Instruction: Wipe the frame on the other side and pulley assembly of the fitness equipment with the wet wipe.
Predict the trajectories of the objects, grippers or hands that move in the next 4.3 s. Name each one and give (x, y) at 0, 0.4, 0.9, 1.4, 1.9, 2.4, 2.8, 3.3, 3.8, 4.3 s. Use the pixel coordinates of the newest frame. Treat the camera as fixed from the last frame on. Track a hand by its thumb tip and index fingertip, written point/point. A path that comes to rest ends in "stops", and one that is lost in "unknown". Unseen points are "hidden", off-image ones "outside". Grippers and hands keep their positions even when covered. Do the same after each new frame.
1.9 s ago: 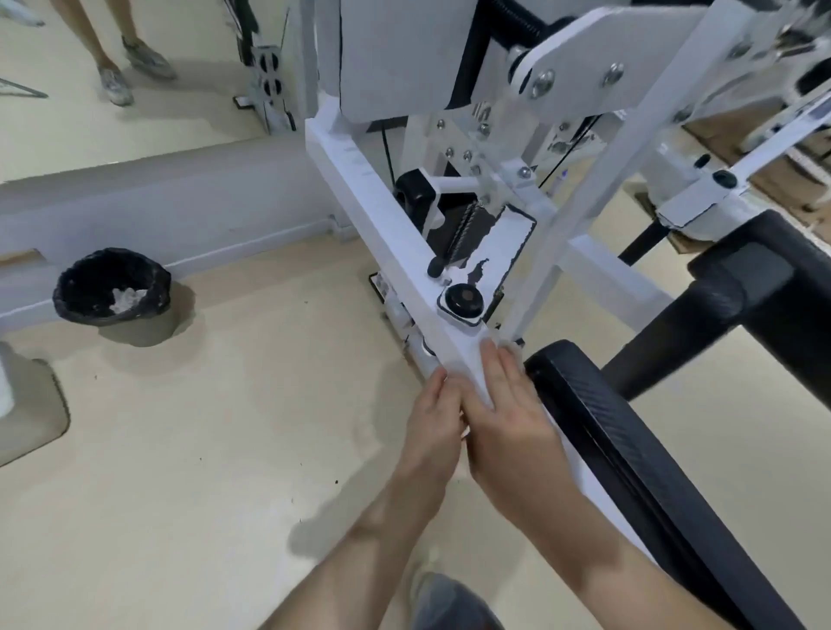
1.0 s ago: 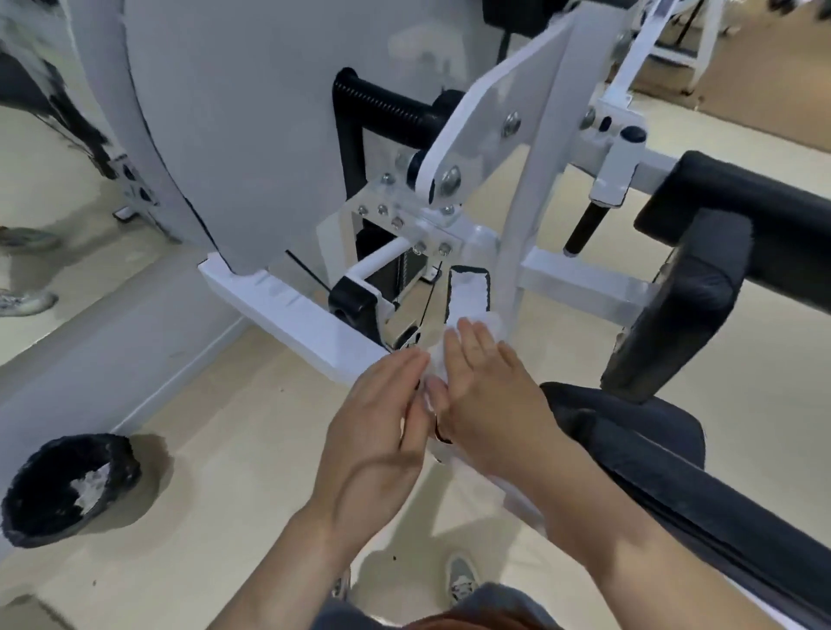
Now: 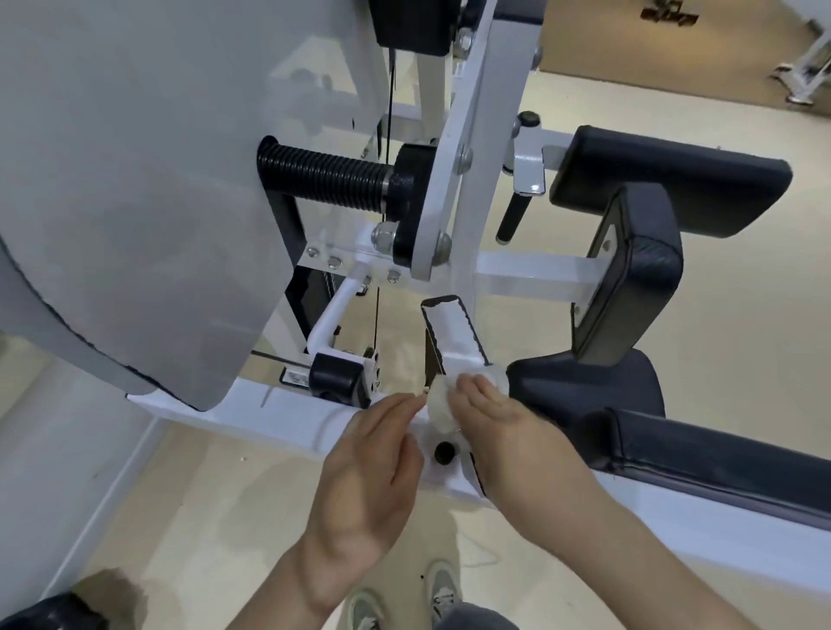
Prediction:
white wet wipe: (454, 394) (473, 385) (523, 414) (537, 461) (542, 480) (563, 533) (605, 542) (613, 552) (648, 494) outside
left hand: (408, 433)/(421, 397) (432, 391)/(456, 385) (523, 488)/(516, 416) (516, 490)/(526, 458) (507, 493)/(516, 456) (519, 519)/(544, 500) (581, 539)/(574, 490) (583, 525)/(549, 475) (608, 527)/(641, 494) (822, 598)/outside
right hand: (480, 462)/(453, 397) (488, 422)/(442, 397) (521, 485)/(497, 428) (538, 522)/(528, 472) (563, 551)/(551, 489) (544, 546)/(529, 547) (609, 576)/(603, 563) (609, 595)/(599, 563) (595, 575)/(589, 541) outside/(789, 624)

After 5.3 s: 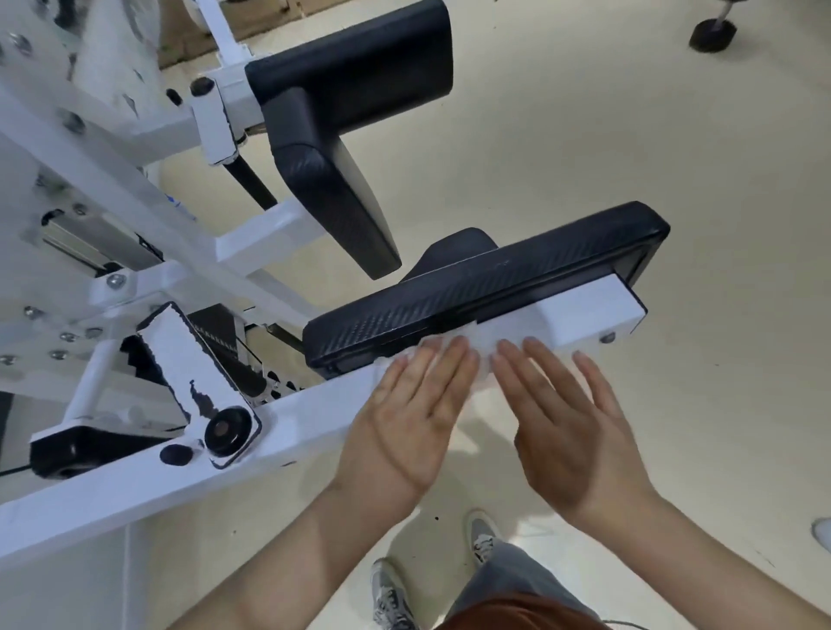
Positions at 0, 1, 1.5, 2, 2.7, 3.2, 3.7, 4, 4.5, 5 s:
white wet wipe: (462, 343) (194, 387) (145, 356) outside outside outside outside outside outside (72, 179)
left hand: (430, 408)/(458, 350) (117, 429)/(119, 394) outside outside outside outside outside outside outside (137, 259)/(184, 252)
right hand: (529, 419)/(497, 354) (219, 383)/(199, 387) (141, 349)/(133, 357) outside outside outside outside outside outside (109, 155)/(94, 171)

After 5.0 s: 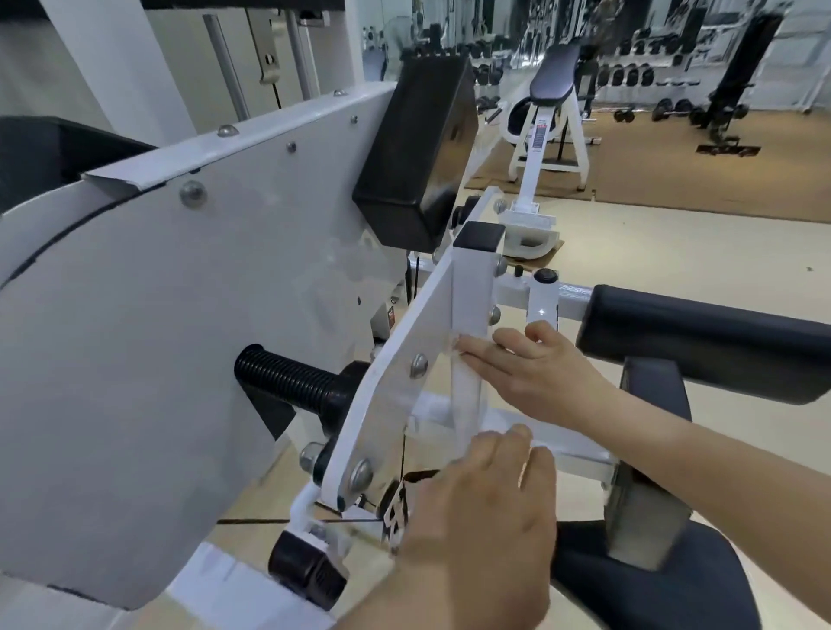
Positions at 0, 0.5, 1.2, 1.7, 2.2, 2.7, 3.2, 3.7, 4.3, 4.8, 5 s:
white wet wipe: (460, 348) (477, 379) (494, 409) (493, 423) (445, 346) (405, 414) (337, 438) (346, 477) (413, 307) (396, 307) (377, 331)
left hand: (513, 518)/(531, 506) (469, 463)/(472, 413) (459, 441)/(462, 430) (492, 476)/(499, 436) (420, 369)/(445, 290) (361, 377)/(396, 344) (299, 471)/(316, 414) (311, 449)/(305, 450) (342, 413)/(373, 344) (353, 419)/(370, 378) (241, 369)/(271, 337)
right hand: (503, 355)/(474, 346) (481, 423)/(470, 430) (503, 444)/(497, 423) (497, 427)/(493, 430) (440, 383)/(424, 326) (416, 418)/(402, 369) (355, 398)/(351, 380) (386, 432)/(356, 432) (417, 289)/(410, 277) (399, 310)/(381, 309) (372, 278)/(411, 325)

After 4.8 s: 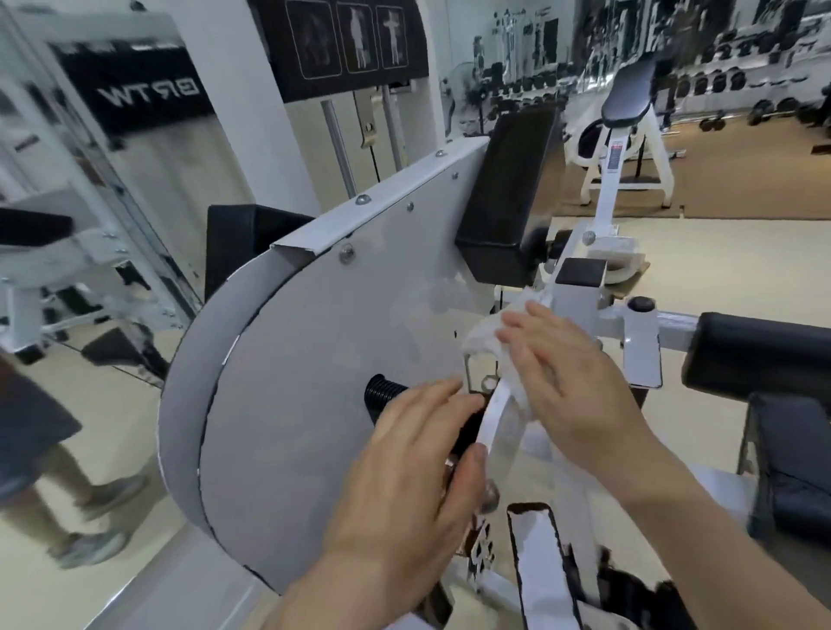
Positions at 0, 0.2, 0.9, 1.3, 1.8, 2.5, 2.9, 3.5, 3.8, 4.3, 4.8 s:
white wet wipe: (504, 340) (488, 363) hidden hidden (187, 408) (279, 488) (316, 520) (369, 458) (356, 448) (317, 411) (287, 333)
left hand: (481, 442)/(492, 405) (386, 395)/(403, 367) (289, 289)/(326, 243) (286, 286)/(334, 251) (253, 317)/(255, 235) unknown
right hand: (510, 344)/(487, 342) (481, 314)/(520, 357) (280, 354)/(319, 294) (265, 308)/(349, 256) (223, 359)/(286, 287) unknown

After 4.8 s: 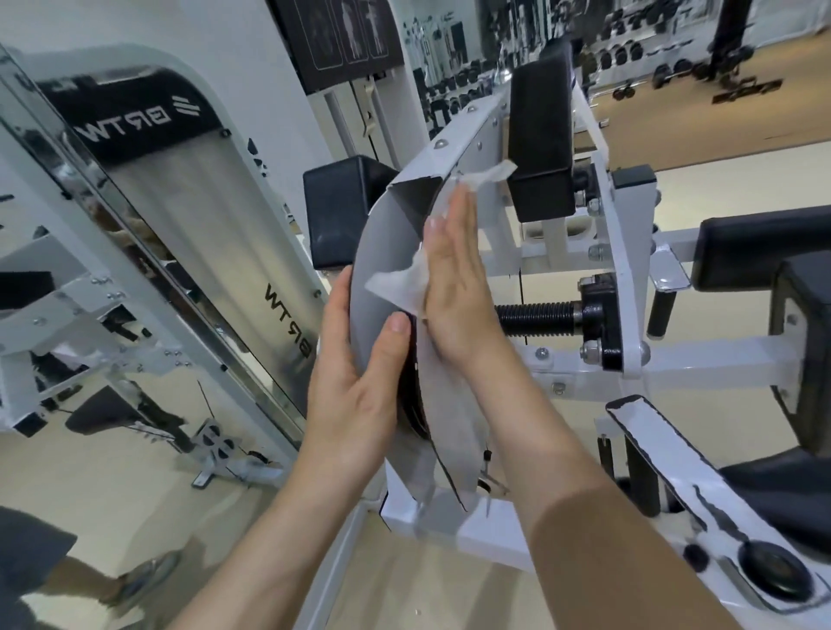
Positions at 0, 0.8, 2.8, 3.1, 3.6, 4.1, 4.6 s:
white wet wipe: (422, 260) (416, 192) (495, 482) (526, 508) (559, 553) (608, 535) (623, 537)
left hand: (407, 312)/(356, 258) (386, 201)/(368, 168) (462, 620)/(516, 590) (515, 588)/(525, 520) (529, 551)/(537, 537) (588, 625)/(584, 590) (659, 624)/(626, 540)
right hand: (435, 230)/(466, 198) (418, 138)/(388, 151) (475, 511)/(471, 524) (551, 582)/(533, 530) (543, 555)/(551, 532) (607, 483)/(596, 449) (649, 492)/(633, 481)

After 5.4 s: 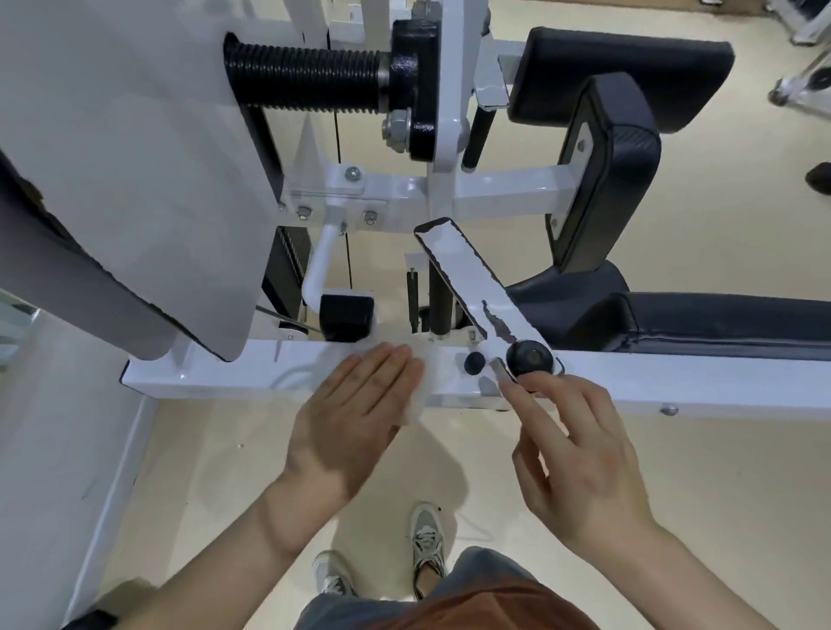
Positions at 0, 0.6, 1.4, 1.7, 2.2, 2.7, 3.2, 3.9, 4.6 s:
white wet wipe: (396, 370) (402, 372) (455, 395) (457, 387) (380, 375) (324, 360) (217, 377) (343, 370) (376, 395)
left hand: (389, 401)/(409, 355) (389, 396)/(387, 361) (444, 425)/(457, 393) (456, 416)/(471, 383) (360, 403)/(350, 363) (287, 424)/(303, 360) (170, 456)/(178, 384) (225, 457)/(266, 403) (349, 405)/(372, 358)
right hand: (538, 431)/(510, 378) (472, 472)/(471, 392) (480, 447)/(518, 371) (487, 472)/(509, 374) (401, 474)/(401, 398) (358, 402)/(355, 362) (273, 390)/(259, 358) (382, 405)/(371, 351) (396, 442)/(370, 404)

